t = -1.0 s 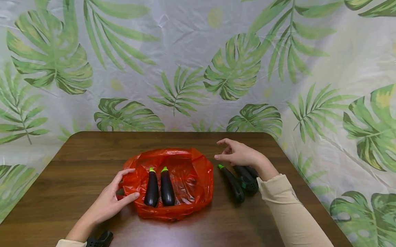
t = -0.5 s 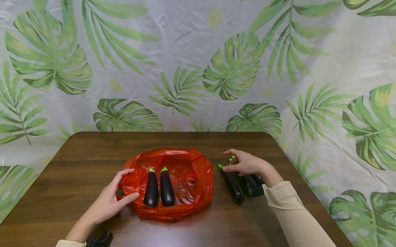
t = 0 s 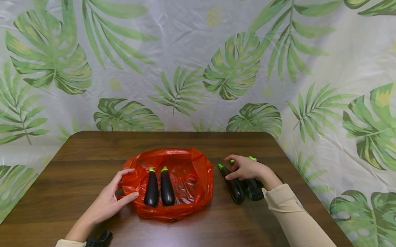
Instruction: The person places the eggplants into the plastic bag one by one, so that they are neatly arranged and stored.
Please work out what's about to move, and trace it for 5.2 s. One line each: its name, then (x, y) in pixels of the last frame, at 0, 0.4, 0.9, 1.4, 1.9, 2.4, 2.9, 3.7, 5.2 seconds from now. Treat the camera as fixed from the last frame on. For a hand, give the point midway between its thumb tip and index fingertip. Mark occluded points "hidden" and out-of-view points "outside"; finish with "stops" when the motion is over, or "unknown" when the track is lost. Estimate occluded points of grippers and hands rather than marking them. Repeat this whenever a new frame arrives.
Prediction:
dark purple eggplant with green stem: (233, 185) (232, 186) (231, 189) (229, 189) (228, 190) (228, 188) (230, 176) (229, 160) (192, 151)
right hand: (228, 169) (228, 173) (227, 177) (225, 178) (225, 178) (226, 176) (228, 165) (228, 149) (191, 138)

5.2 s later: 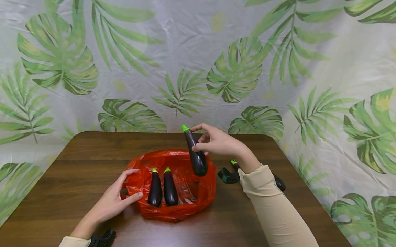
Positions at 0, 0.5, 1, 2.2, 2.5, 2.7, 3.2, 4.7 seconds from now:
dark purple eggplant with green stem: (196, 152) (181, 156) (172, 166) (183, 175) (184, 179) (184, 181) (182, 180) (180, 187)
right hand: (195, 139) (180, 144) (171, 153) (182, 164) (182, 168) (182, 169) (181, 169) (181, 178)

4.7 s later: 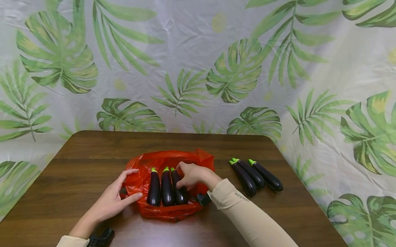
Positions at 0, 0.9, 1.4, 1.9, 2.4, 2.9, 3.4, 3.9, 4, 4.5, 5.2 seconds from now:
right hand: (180, 178) (176, 173) (179, 164) (202, 148) (226, 148) (239, 157) (243, 165) (243, 168) (243, 168) (243, 170) (243, 172)

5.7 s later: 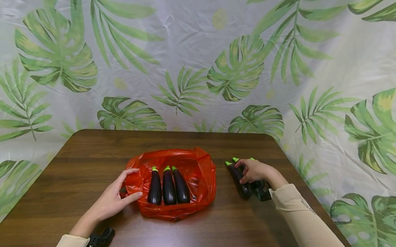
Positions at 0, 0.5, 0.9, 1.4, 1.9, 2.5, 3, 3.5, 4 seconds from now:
dark purple eggplant with green stem: (239, 180) (237, 183) (235, 184) (235, 184) (234, 178) (227, 162) (208, 150) (178, 152) (170, 161)
right hand: (240, 175) (238, 178) (236, 179) (234, 179) (235, 171) (230, 153) (211, 143) (180, 145) (172, 155)

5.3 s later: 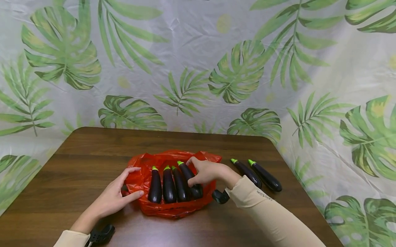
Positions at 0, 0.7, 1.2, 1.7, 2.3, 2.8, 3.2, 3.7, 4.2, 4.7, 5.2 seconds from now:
right hand: (190, 174) (189, 171) (190, 176) (191, 172) (186, 159) (196, 146) (215, 144) (233, 149) (243, 155) (248, 162) (247, 166)

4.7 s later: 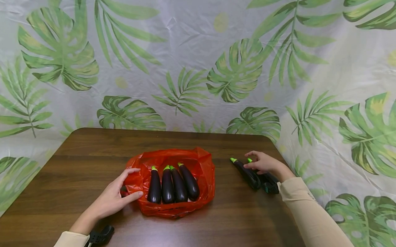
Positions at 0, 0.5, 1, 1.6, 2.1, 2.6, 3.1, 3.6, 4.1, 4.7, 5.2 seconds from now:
dark purple eggplant with green stem: (247, 174) (246, 174) (244, 176) (243, 178) (241, 177) (241, 164) (237, 151) (226, 142) (213, 139) (195, 143) (179, 157)
right hand: (247, 161) (247, 165) (244, 170) (243, 171) (242, 168) (242, 156) (239, 144) (228, 134) (215, 131) (197, 135) (180, 148)

